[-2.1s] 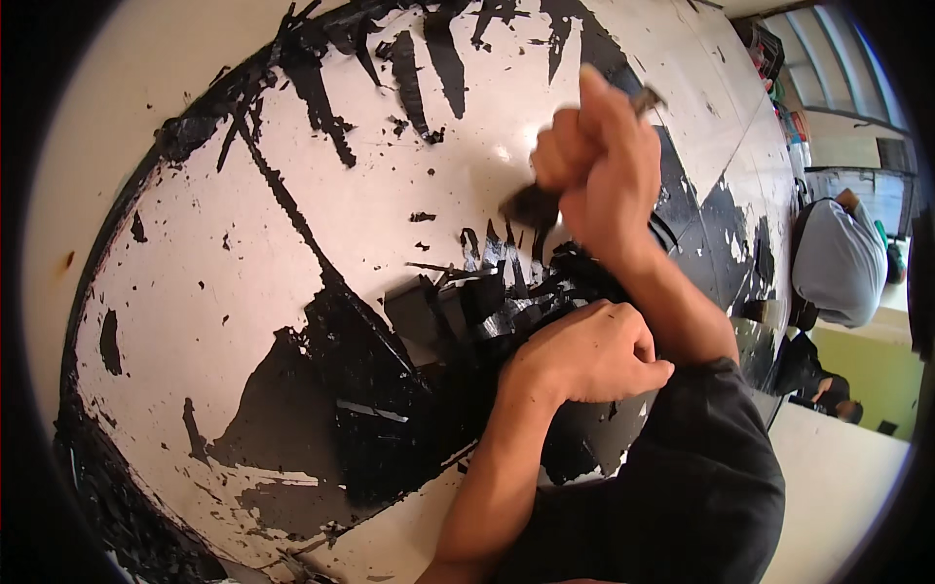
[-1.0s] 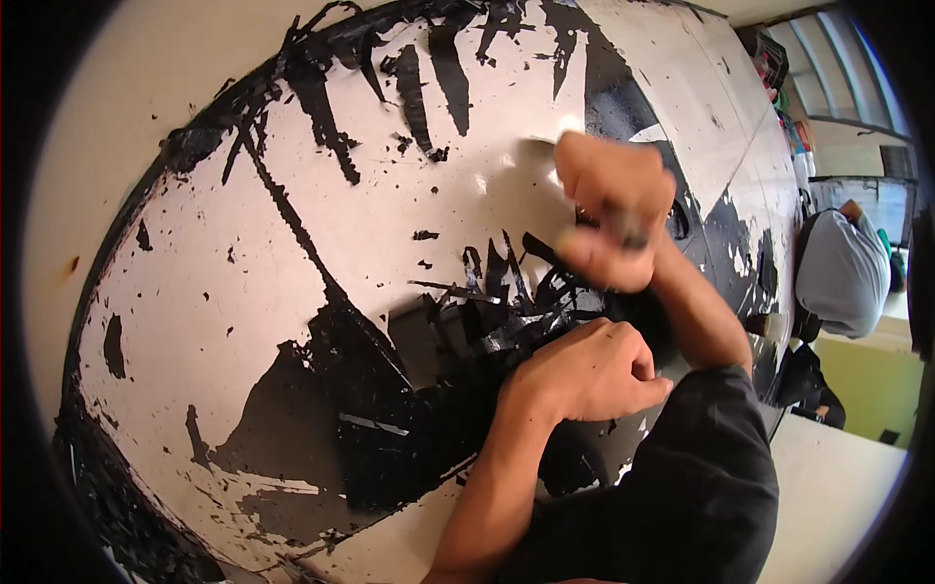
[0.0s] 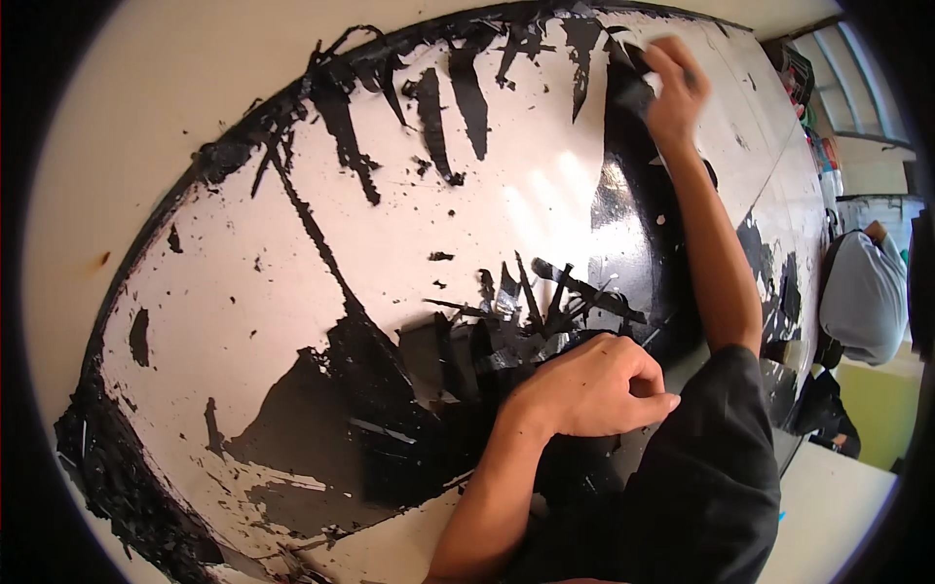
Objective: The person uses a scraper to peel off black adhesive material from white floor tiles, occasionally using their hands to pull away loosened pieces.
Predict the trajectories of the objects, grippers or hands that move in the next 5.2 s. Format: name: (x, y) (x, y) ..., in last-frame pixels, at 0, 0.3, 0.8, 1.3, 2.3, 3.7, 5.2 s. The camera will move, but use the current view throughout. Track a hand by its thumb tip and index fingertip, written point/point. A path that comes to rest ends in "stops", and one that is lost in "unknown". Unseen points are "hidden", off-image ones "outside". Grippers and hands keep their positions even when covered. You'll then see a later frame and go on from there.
metal scraper with worn handle: (644, 70) (695, 238) (703, 292) (704, 301) (698, 288) (663, 264) (686, 417)
left hand: (669, 402)/(643, 405) (665, 401)/(629, 411) (649, 400)/(600, 398) (649, 409)/(607, 404) (671, 452)/(667, 456) outside outside
right hand: (652, 53)/(650, 59) (756, 258)/(714, 246) (734, 323)/(713, 308) (734, 331)/(721, 318) (721, 315)/(711, 301) (664, 290)/(664, 275) (686, 438)/(677, 407)

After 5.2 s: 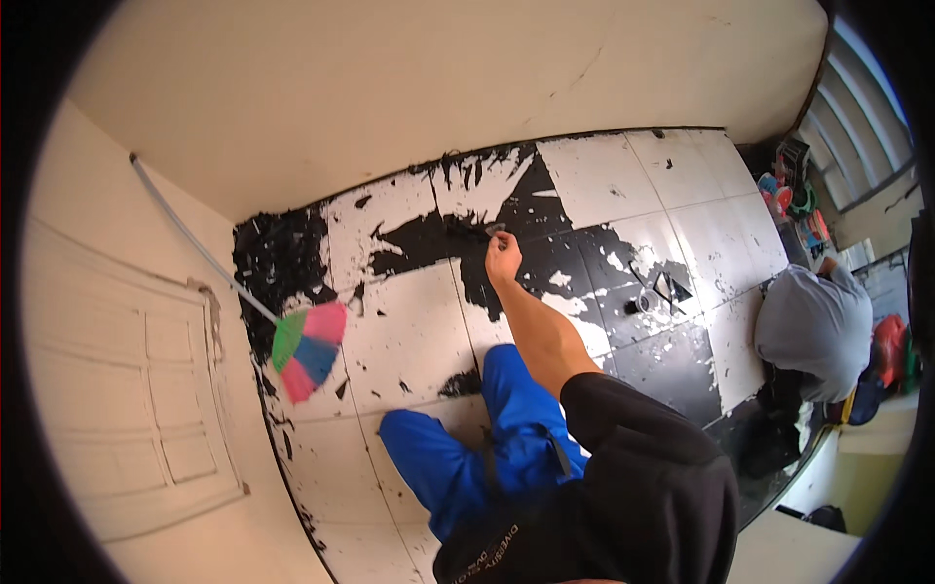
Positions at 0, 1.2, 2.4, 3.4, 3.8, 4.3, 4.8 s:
metal scraper with worn handle: (498, 234) (598, 342) (574, 266) (587, 221) (567, 205) (511, 203) (521, 160)
left hand: (443, 443)/(439, 440) (484, 541)/(475, 538) (430, 418)/(418, 415) (416, 367)/(405, 359) (430, 300)/(420, 284) (442, 278)/(435, 263) (441, 283)/(437, 268)
right hand: (495, 236)/(498, 234) (595, 346)/(596, 342) (576, 266)/(579, 265) (591, 221)/(598, 224) (576, 194)/(579, 202) (514, 207)/(517, 208) (523, 167)/(526, 169)

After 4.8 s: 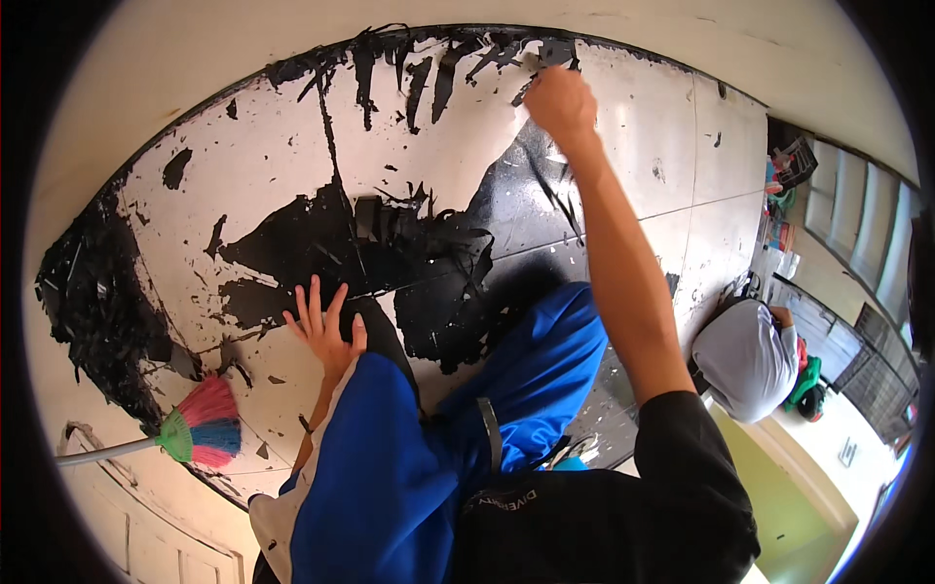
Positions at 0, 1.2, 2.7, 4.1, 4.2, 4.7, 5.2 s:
metal scraper with worn handle: (538, 73) (529, 108) (563, 67) (550, 68) (560, 50) (545, 48) (534, 62)
right hand: (540, 92)/(542, 93) (530, 116)/(532, 120) (564, 80)/(563, 86) (563, 77)/(556, 73) (568, 62)/(561, 55) (540, 62)/(532, 54) (547, 69)/(542, 73)

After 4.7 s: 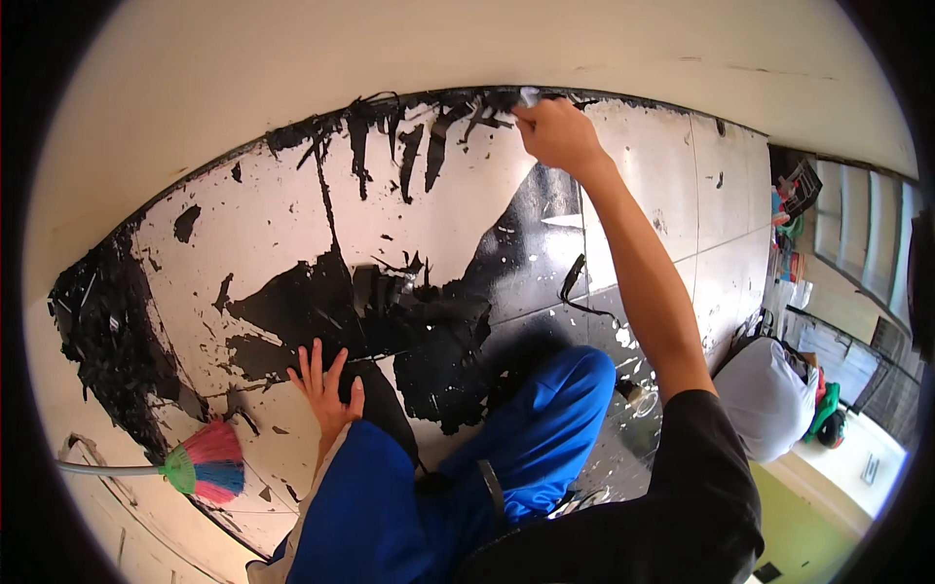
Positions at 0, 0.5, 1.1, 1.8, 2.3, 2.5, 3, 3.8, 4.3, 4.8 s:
metal scraper with worn handle: (527, 105) (519, 121) (510, 98) (463, 138) (473, 121) (466, 114) (457, 117) (465, 120) (468, 103) (454, 118)
right hand: (523, 121)/(516, 112) (531, 127)/(528, 131) (523, 113)/(510, 113) (471, 142)/(464, 137) (486, 121)/(486, 124) (475, 125)/(480, 120) (473, 128)/(477, 126) (478, 131)/(473, 121) (475, 129)/(478, 119) (454, 149)/(457, 137)

